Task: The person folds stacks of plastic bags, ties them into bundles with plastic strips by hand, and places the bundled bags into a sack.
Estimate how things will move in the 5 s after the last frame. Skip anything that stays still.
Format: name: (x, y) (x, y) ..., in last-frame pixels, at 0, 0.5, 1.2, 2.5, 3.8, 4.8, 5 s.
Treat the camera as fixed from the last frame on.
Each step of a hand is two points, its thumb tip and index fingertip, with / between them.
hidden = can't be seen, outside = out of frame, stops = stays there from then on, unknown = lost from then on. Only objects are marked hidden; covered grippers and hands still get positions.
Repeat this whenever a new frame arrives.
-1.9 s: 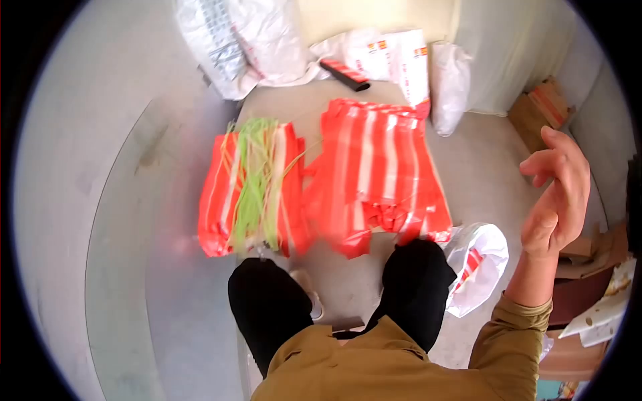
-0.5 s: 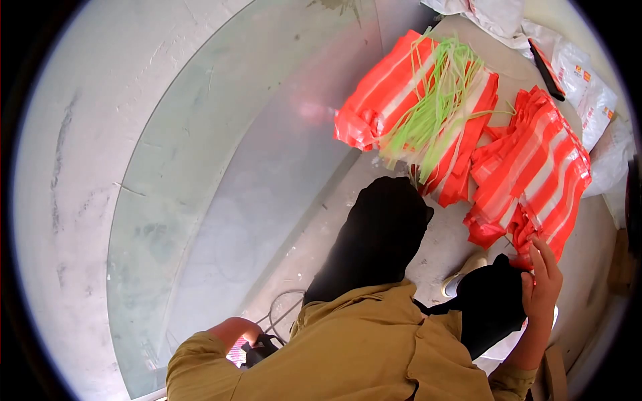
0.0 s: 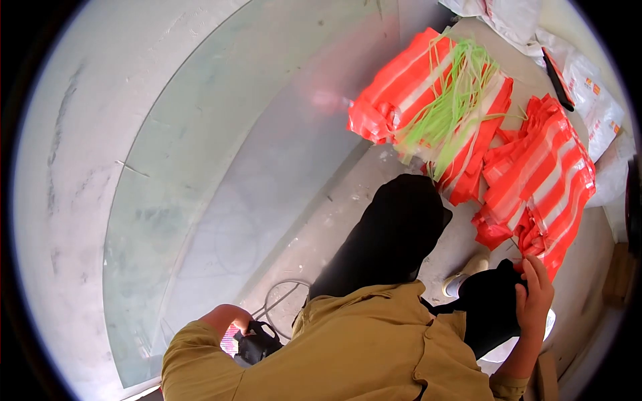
right hand: (519, 284)/(525, 262) (498, 295)/(504, 275) (506, 291)/(510, 284) (559, 223)/(569, 212) (557, 222)/(562, 210) (553, 222)/(560, 209) (560, 218)/(563, 209)

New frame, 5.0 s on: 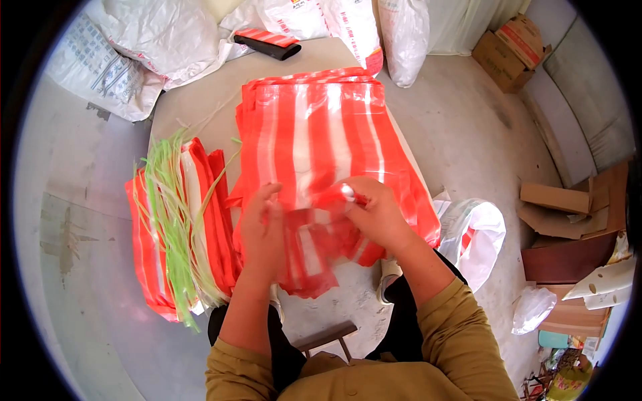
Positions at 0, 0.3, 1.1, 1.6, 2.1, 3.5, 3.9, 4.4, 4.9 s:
red and white striped plastic bag bundle: (319, 160) (311, 163) (301, 174) (299, 175) (306, 173) (300, 189) (304, 185) (309, 169) (323, 155)
left hand: (281, 204)/(280, 188) (243, 199)/(244, 185) (268, 250)/(242, 212) (260, 259)/(245, 214) (247, 239)/(251, 223) (268, 261)/(250, 242) (259, 261)/(242, 237) (272, 240)/(263, 209) (305, 200)/(307, 182)
right hand: (347, 204)/(338, 192) (340, 192)/(335, 186) (345, 227)/(340, 223) (338, 238)/(333, 233) (342, 238)/(337, 233) (337, 241)/(334, 237) (338, 241)/(336, 238) (342, 249)/(336, 245) (343, 251)/(338, 247)

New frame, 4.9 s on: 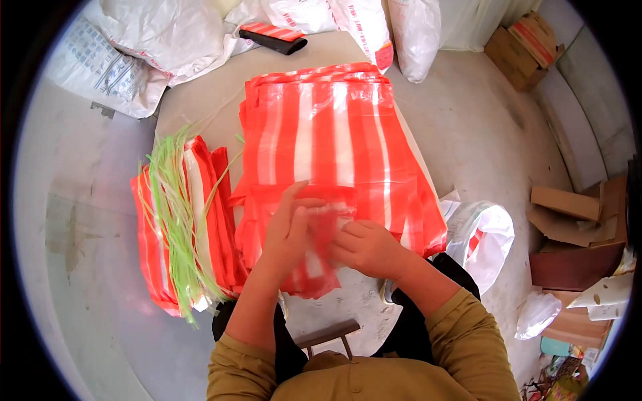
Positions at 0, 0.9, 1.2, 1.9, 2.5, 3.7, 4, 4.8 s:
red and white striped plastic bag bundle: (321, 160) (324, 156) (332, 158) (337, 165) (331, 163) (323, 157) (324, 159) (328, 153)
left hand: (304, 204)/(308, 184) (321, 230)/(326, 219) (323, 226)/(329, 215) (319, 220)/(325, 209) (326, 237)/(334, 228) (324, 240)/(333, 228) (325, 231)/(332, 220) (322, 216)/(329, 203)
right hand: (344, 255)/(338, 252) (367, 203)/(367, 193) (418, 184)/(419, 167) (404, 217)/(413, 184) (375, 213)/(360, 208) (339, 199)/(338, 185) (345, 199)/(340, 188) (351, 225)/(342, 209)

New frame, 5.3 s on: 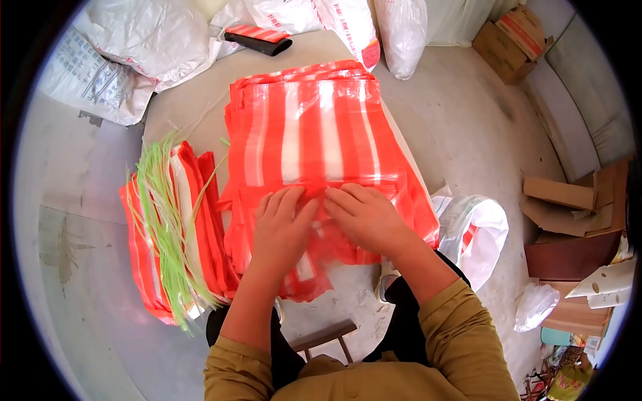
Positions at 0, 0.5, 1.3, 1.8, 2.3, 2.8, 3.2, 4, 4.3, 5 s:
red and white striped plastic bag bundle: (311, 152) (312, 149) (314, 185) (317, 195) (319, 190) (314, 188) (319, 189) (318, 190) (321, 194) (324, 195)
left hand: (301, 217)/(313, 200) (296, 212)/(309, 190) (299, 263)/(312, 241) (299, 288)/(311, 249) (278, 255)/(277, 245) (272, 231)/(271, 237) (269, 227)/(270, 233) (260, 240)/(258, 247) (261, 236)/(259, 250) (262, 234)/(258, 251)
right hand: (343, 219)/(330, 204) (343, 212)/(328, 193) (344, 259)/(341, 248) (356, 261)/(342, 253) (355, 230)/(359, 235) (363, 210)/(360, 193) (391, 213)/(389, 193) (390, 206)/(392, 200) (393, 207)/(393, 199) (374, 239)/(366, 220)

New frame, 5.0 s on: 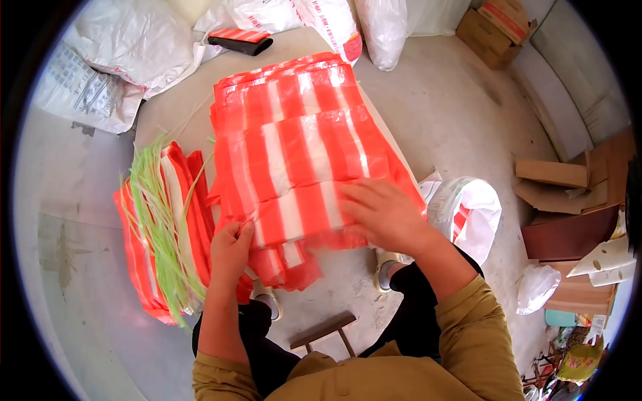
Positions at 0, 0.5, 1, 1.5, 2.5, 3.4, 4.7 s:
red and white striped plastic bag bundle: (305, 180) (298, 183) (300, 196) (306, 194) (306, 191) (310, 195) (304, 195)
left hand: (249, 223)/(246, 241) (248, 233)/(235, 223) (256, 253)/(258, 235) (246, 221)/(236, 208) (258, 222)/(243, 195) (274, 229)/(282, 209) (285, 212)/(293, 179)
right hand: (357, 220)/(346, 200) (343, 221)/(324, 204) (346, 237)/(336, 221) (376, 192)/(374, 179) (317, 235)/(298, 202) (321, 228)/(306, 207) (330, 203)/(319, 175)

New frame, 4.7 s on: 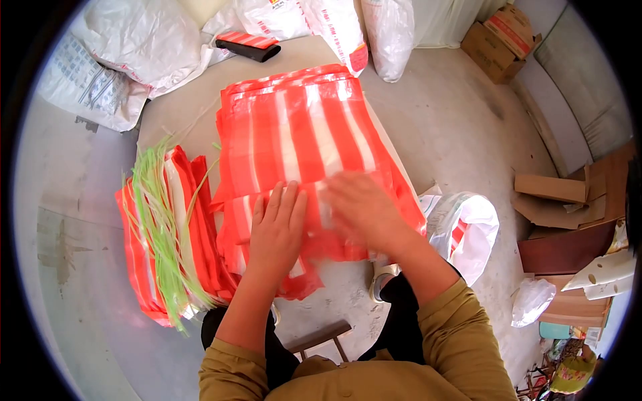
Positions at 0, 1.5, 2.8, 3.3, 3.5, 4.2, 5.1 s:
red and white striped plastic bag bundle: (309, 209) (294, 215) (257, 208) (270, 212) (287, 213) (287, 214) (278, 222)
light green plastic tie strip: hidden hidden hidden (319, 219) (313, 224) (241, 217) (252, 207)
left hand: (289, 223)/(299, 192) (300, 245)/(286, 217) (256, 236)/(263, 214) (277, 225)/(267, 202) (281, 227)/(259, 201) (259, 239)/(267, 229) (259, 219)/(259, 220)
right hand: (334, 217)/(325, 189) (296, 232)/(305, 197) (280, 245)/(276, 203) (333, 228)/(340, 223) (319, 222)/(309, 218) (271, 240)/(262, 226) (275, 228)/(258, 210)

